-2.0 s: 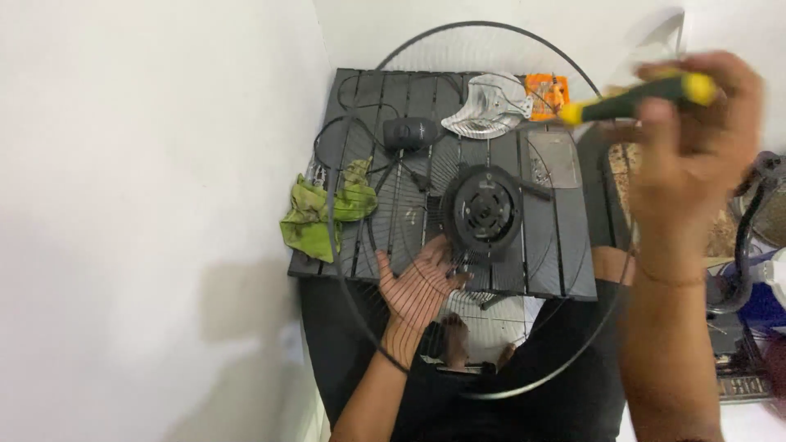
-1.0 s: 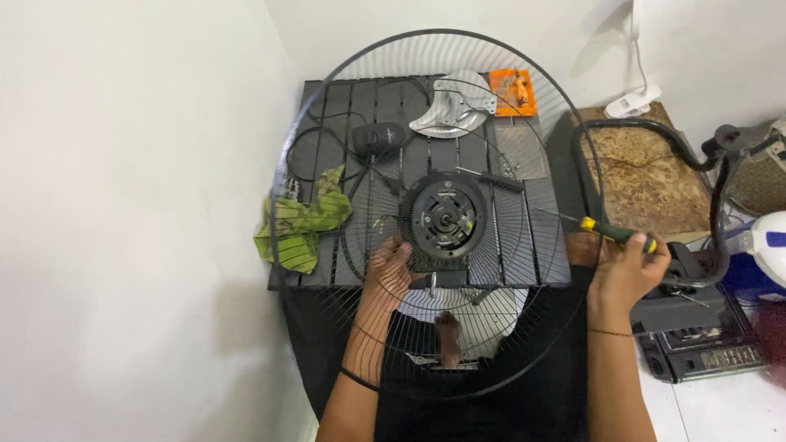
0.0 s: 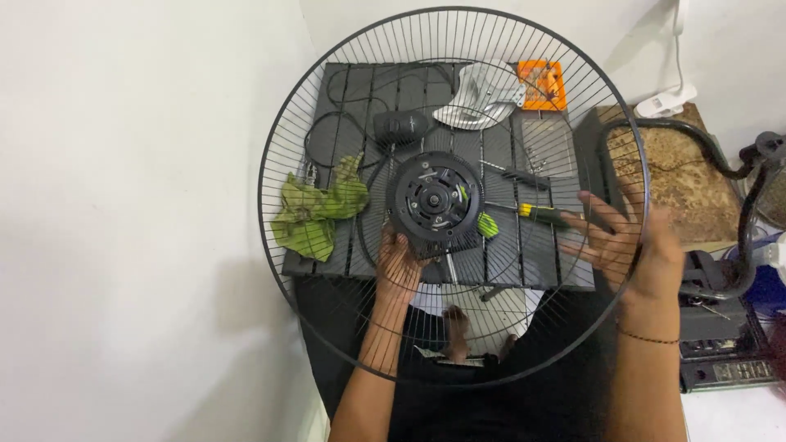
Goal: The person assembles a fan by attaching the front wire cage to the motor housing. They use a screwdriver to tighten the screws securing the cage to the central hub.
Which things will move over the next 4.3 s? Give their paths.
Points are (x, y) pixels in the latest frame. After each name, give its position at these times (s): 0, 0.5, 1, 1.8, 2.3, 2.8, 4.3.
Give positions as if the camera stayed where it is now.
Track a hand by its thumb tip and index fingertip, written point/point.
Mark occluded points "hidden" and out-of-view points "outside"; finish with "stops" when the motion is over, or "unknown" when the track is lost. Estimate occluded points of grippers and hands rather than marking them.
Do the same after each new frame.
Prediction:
left hand: (404, 236)/(403, 213) (405, 229)/(400, 204) (404, 230)/(402, 203) (399, 213)/(402, 197) (395, 227)/(400, 204) (403, 226)/(404, 202) (401, 229)/(407, 210)
right hand: (654, 209)/(616, 186) (608, 205)/(608, 181) (610, 211)/(604, 180) (553, 147)/(544, 143) (552, 146)/(538, 146) (547, 148)/(543, 145) (530, 146)/(557, 140)

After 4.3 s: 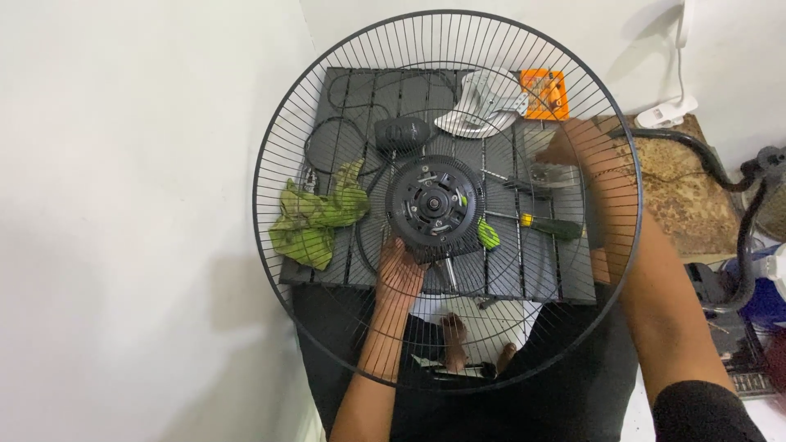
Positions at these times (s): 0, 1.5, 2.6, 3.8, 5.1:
left hand: (400, 238)/(405, 218) (402, 237)/(408, 216) (375, 241)/(406, 215) (368, 240)/(405, 220) (364, 241)/(403, 220)
right hand: (530, 155)/(557, 149) (620, 171)/(621, 163) (449, 242)/(441, 239) (455, 235)/(448, 244) (456, 240)/(463, 246)

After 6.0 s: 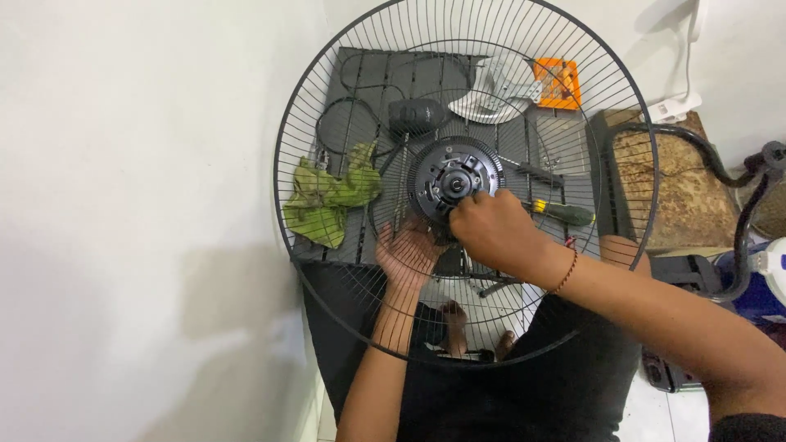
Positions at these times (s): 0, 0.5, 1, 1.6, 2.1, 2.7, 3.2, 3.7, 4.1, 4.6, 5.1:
yellow and dark green screwdriver: (549, 209) (549, 209) (549, 209) (549, 209) (580, 217) (736, 235) (517, 243) (517, 238) (509, 239) (482, 224) (474, 224)
left hand: (370, 232)/(417, 204) (385, 219)/(418, 203) (373, 224)/(414, 203) (388, 223)/(414, 197) stops
right hand: (475, 224)/(472, 223) (480, 217)/(470, 220) (472, 218)/(482, 224) (615, 206)/(622, 201) (589, 245)/(600, 228) (767, 286)/(785, 278) (549, 264)/(574, 237) (547, 258)/(574, 233) (525, 259)/(564, 224) (496, 243)/(497, 204) (491, 236)/(487, 208)

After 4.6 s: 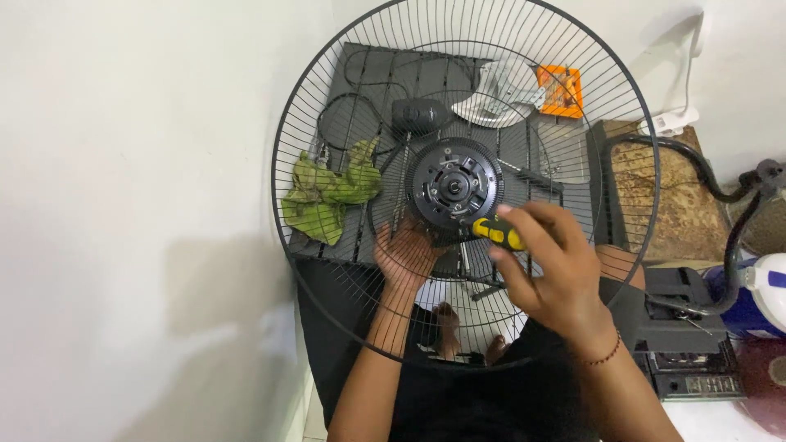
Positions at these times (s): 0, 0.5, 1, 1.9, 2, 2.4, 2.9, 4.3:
right hand: (496, 248)/(499, 210) (492, 241)/(490, 213) (500, 231)/(493, 203) (497, 245)/(490, 215) (497, 241)/(488, 212) (500, 242)/(490, 218) (497, 244)/(497, 219) (489, 252)/(480, 227)

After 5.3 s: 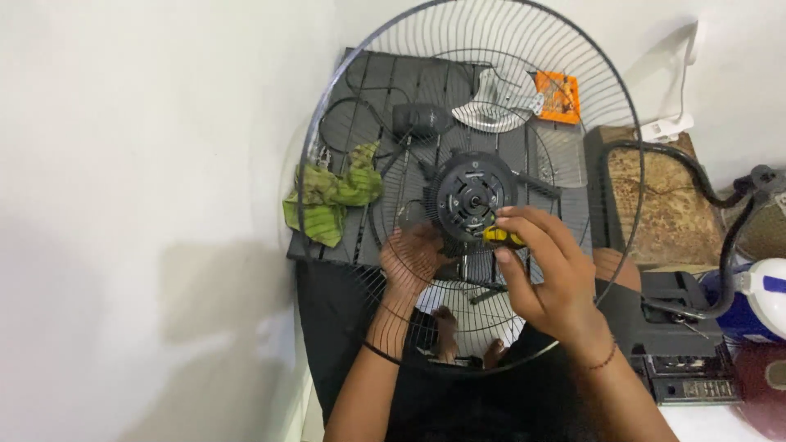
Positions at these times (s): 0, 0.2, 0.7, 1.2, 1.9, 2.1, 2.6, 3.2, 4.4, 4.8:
black wire fan cage with motor hub: (474, 198) (480, 197) (478, 197) (452, 187) (449, 184) (452, 186) (447, 184) stops
yellow and dark green screwdriver: (497, 235) (498, 234) (494, 230) (490, 222) (498, 209) (510, 205) (480, 222) (736, 226) (527, 224) (527, 224)
left hand: (392, 226)/(419, 216) (388, 226)/(420, 213) (369, 232)/(419, 209) (349, 242)/(415, 204) (356, 235)/(410, 201) (354, 238)/(411, 201) (361, 234)/(407, 203) (355, 240)/(416, 200) (387, 225)/(409, 200) (377, 227)/(410, 203)
right hand: (501, 239)/(495, 220) (499, 239)/(490, 217) (484, 240)/(479, 220) (490, 238)/(480, 214) (491, 218)/(503, 197) (499, 211)/(519, 185) (466, 240)/(458, 231) (753, 282)/(784, 272) (557, 152)/(572, 153) (544, 148)/(570, 142)

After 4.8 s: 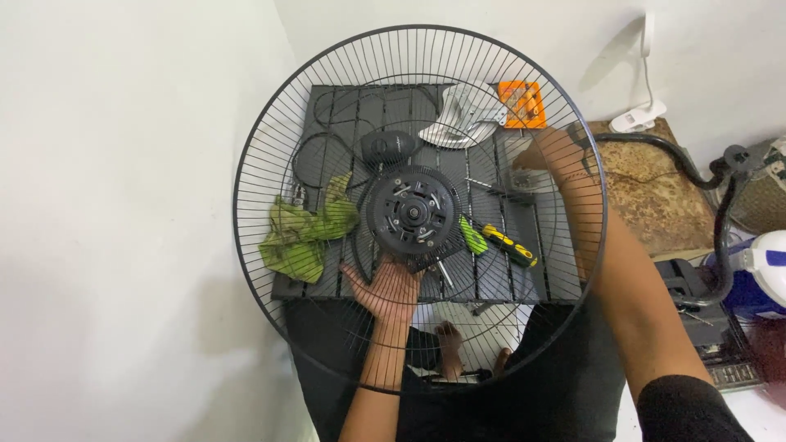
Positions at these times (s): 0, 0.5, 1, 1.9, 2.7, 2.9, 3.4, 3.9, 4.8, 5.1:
small metal screw: hidden hidden hidden hidden hidden (450, 202) (437, 198) stops
right hand: (511, 158)/(535, 148) (518, 154)/(537, 153) (525, 152)/(541, 156) (532, 150)/(531, 156) (631, 167)/(632, 165) (462, 199)/(455, 191) (437, 200)/(436, 191) (447, 199)/(440, 195) stops

